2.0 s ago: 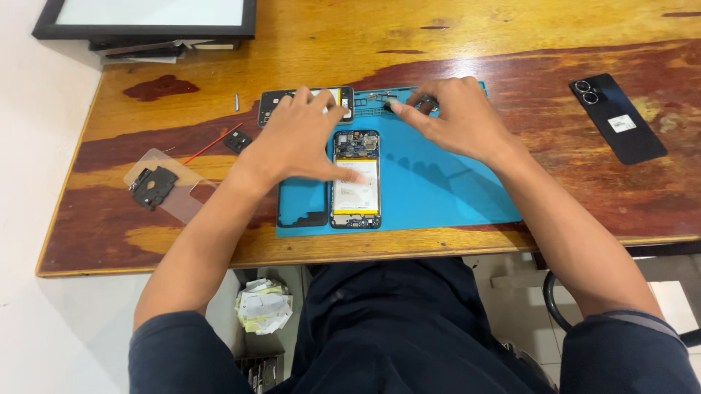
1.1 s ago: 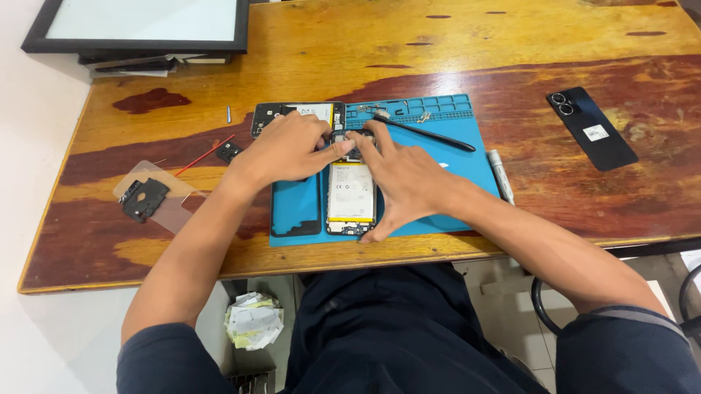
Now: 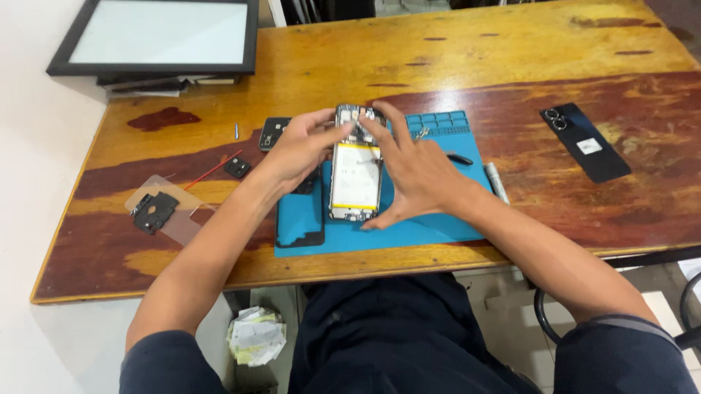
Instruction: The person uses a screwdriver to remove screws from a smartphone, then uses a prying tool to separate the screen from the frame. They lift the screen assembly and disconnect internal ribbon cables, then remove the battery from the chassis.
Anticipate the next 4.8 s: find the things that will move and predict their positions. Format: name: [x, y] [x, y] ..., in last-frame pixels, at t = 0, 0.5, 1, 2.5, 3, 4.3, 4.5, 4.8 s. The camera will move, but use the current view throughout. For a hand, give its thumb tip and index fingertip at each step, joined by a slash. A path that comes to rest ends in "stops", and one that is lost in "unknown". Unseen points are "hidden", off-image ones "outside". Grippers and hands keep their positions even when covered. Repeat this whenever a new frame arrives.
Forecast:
white battery with yellow edges: [356, 176] [355, 170] [363, 173] [362, 173] [358, 173] [369, 184] [369, 179] [364, 173]
metal tweezers: [378, 161] [391, 151] [419, 130] [413, 136] [413, 134] [426, 138] [423, 133] [421, 129]
left hand: [351, 124]/[357, 112] [338, 112]/[376, 113] [378, 144]/[385, 127] [379, 142]/[380, 127] [376, 143]/[378, 128] [388, 152]/[389, 143] [388, 148]/[390, 137] [381, 150]/[384, 135]
right hand: [365, 228]/[367, 114] [369, 214]/[374, 104] [403, 135]/[402, 127] [394, 136]/[405, 136] [395, 138]/[403, 133] [396, 148]/[403, 154] [395, 143]/[405, 151] [399, 135]/[407, 135]

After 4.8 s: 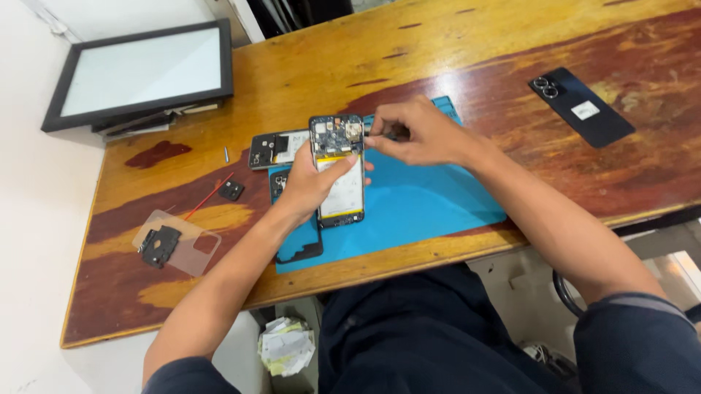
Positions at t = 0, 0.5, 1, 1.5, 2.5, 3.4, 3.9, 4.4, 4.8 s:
opened smartphone chassis: [338, 171] [342, 170] [342, 173] [337, 177] [338, 175] [327, 184] [318, 172] [313, 167] [314, 162]
white battery with yellow edges: [341, 186] [347, 186] [347, 189] [341, 193] [340, 192] [322, 203] [321, 187] [320, 179] [323, 171]
metal tweezers: [391, 132] [398, 127] [395, 132] [387, 136] [378, 141] [360, 153] [350, 160] [346, 171] [356, 187]
left hand: [354, 160]/[356, 144] [347, 182]/[345, 107] [344, 190]/[347, 111] [338, 192]/[343, 114] [340, 190]/[343, 111] [311, 202]/[354, 157] [299, 145]/[320, 114] [278, 136]/[288, 104] [281, 135]/[282, 103]
right hand: [369, 143]/[378, 141] [376, 139]/[373, 129] [368, 141]/[371, 139] [361, 145]/[366, 148] [347, 145]/[357, 144] [361, 125]/[355, 118] [335, 192]/[331, 147] [335, 199]/[331, 160] [346, 204]/[336, 159]

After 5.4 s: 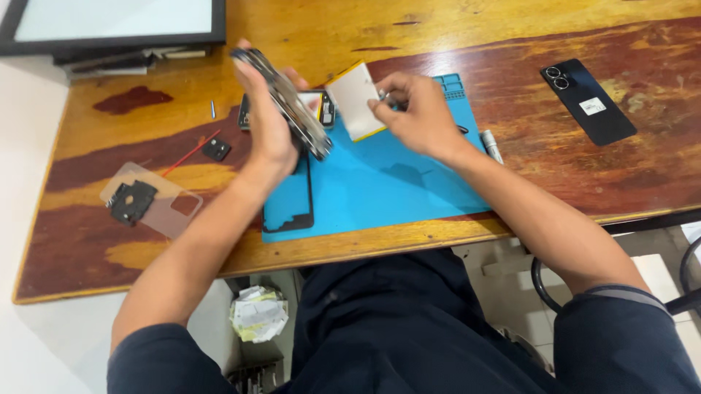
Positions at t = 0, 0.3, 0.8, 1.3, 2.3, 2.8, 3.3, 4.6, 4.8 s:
opened smartphone chassis: [285, 104] [241, 89] [264, 91] [289, 97] [309, 100] [299, 100] [315, 86] [328, 106] [330, 106]
white battery with yellow edges: [357, 102] [344, 160] [340, 162] [336, 175] stops
metal tweezers: [388, 98] [369, 140] [360, 156] [369, 145] [376, 131] [369, 142] [379, 131] [365, 129] [362, 131]
left hand: [236, 57]/[244, 28] [165, 44]/[200, 26] [201, 49]/[232, 11] [265, 65]/[296, 45] [262, 88]/[263, 38] [246, 97]/[251, 43] [263, 63]/[267, 20] [324, 100]/[335, 74] [324, 106]/[333, 77]
right hand: [371, 103]/[375, 101] [357, 159]/[356, 142] [361, 195]/[346, 126] [362, 178]/[369, 156] [342, 155]/[340, 98] [343, 159]/[333, 108] [356, 142]/[349, 96] [344, 169]/[334, 94] [343, 176]/[329, 100]

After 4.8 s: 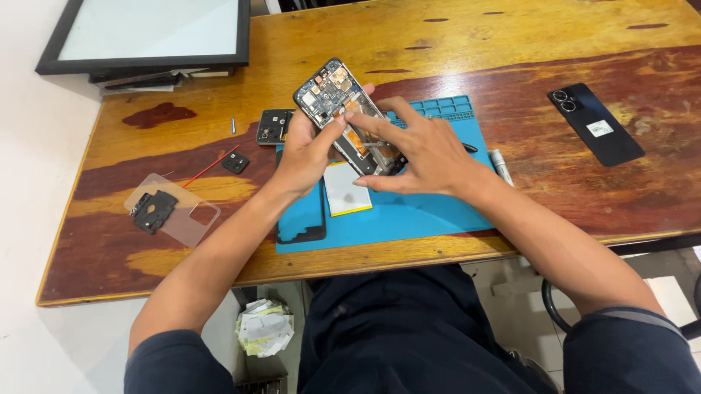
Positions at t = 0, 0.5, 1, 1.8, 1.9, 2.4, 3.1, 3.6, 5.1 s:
opened smartphone chassis: [348, 120] [348, 155] [345, 158] [349, 156] stops
metal tweezers: [379, 144] [409, 119] [405, 106] stops
left hand: [343, 120]/[352, 92] [334, 144]/[353, 82] [319, 129]/[354, 81] [332, 137]/[367, 87] [333, 136]/[369, 88] [331, 137]/[371, 94] [331, 136]/[372, 92] stops
right hand: [359, 188]/[348, 115] [378, 112]/[371, 110] [381, 109]/[375, 117] [382, 110]/[380, 119] [382, 110]/[381, 119] [382, 109]/[382, 119] [384, 114]/[379, 118] stops

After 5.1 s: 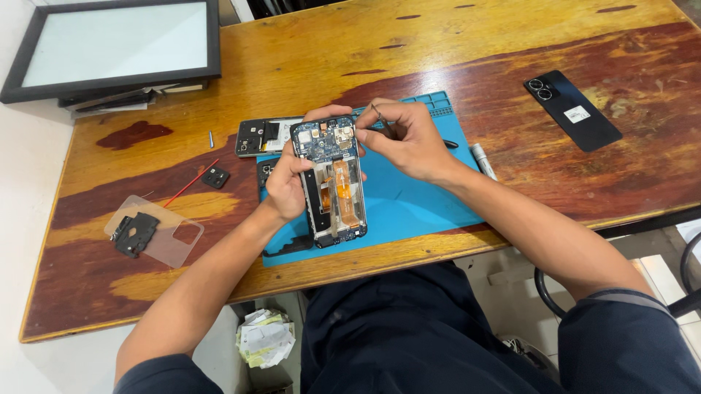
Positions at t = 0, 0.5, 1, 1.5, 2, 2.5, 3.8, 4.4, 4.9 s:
opened smartphone chassis: [330, 181] [328, 178] [328, 176] [332, 180] [331, 181] [334, 185] [335, 186] [336, 187] [341, 191]
metal tweezers: [386, 123] [384, 121] [384, 118] [385, 123] [389, 139] stops
left hand: [308, 163]/[346, 110] [305, 158]/[343, 106] [306, 157]/[344, 104] [313, 164]/[346, 111] [283, 123]/[343, 107] [288, 127]/[347, 112] [287, 126]/[354, 118] [287, 125]/[356, 118] [300, 137]/[361, 127]
right hand: [359, 133]/[355, 134] [359, 135]/[354, 132] [359, 131]/[354, 131] [360, 137]/[357, 136] [360, 148]/[352, 132] [358, 148]/[354, 138] [365, 142]/[360, 140] [364, 136]/[358, 141] [369, 140]/[364, 147]

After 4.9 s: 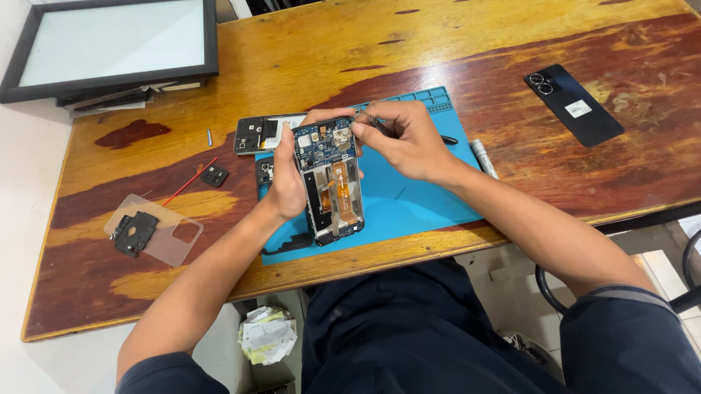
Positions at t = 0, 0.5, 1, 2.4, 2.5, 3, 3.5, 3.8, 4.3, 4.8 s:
opened smartphone chassis: [329, 181] [308, 166] [288, 142] [274, 116] [276, 117] [282, 127] [286, 128] [288, 128] [298, 131] [302, 139]
metal tweezers: [382, 126] [383, 130] [370, 155] [361, 148] [362, 149] [363, 156] [365, 153] stops
left hand: [283, 124]/[349, 114] [241, 109]/[313, 94] [207, 104]/[279, 84] [299, 125]/[279, 101] [298, 127]/[278, 102] [311, 135]/[282, 106] [315, 136]/[284, 105] [318, 137]/[288, 106] [327, 141]/[300, 109] [324, 138]/[310, 116]
right hand: [357, 128]/[353, 135] [355, 134]/[355, 136] [337, 161]/[337, 167] [334, 155]/[327, 149] [334, 157]/[325, 151] [339, 160]/[332, 160] [341, 156]/[337, 160] [341, 154]/[339, 159] [345, 150]/[347, 159] [341, 156]/[346, 155]

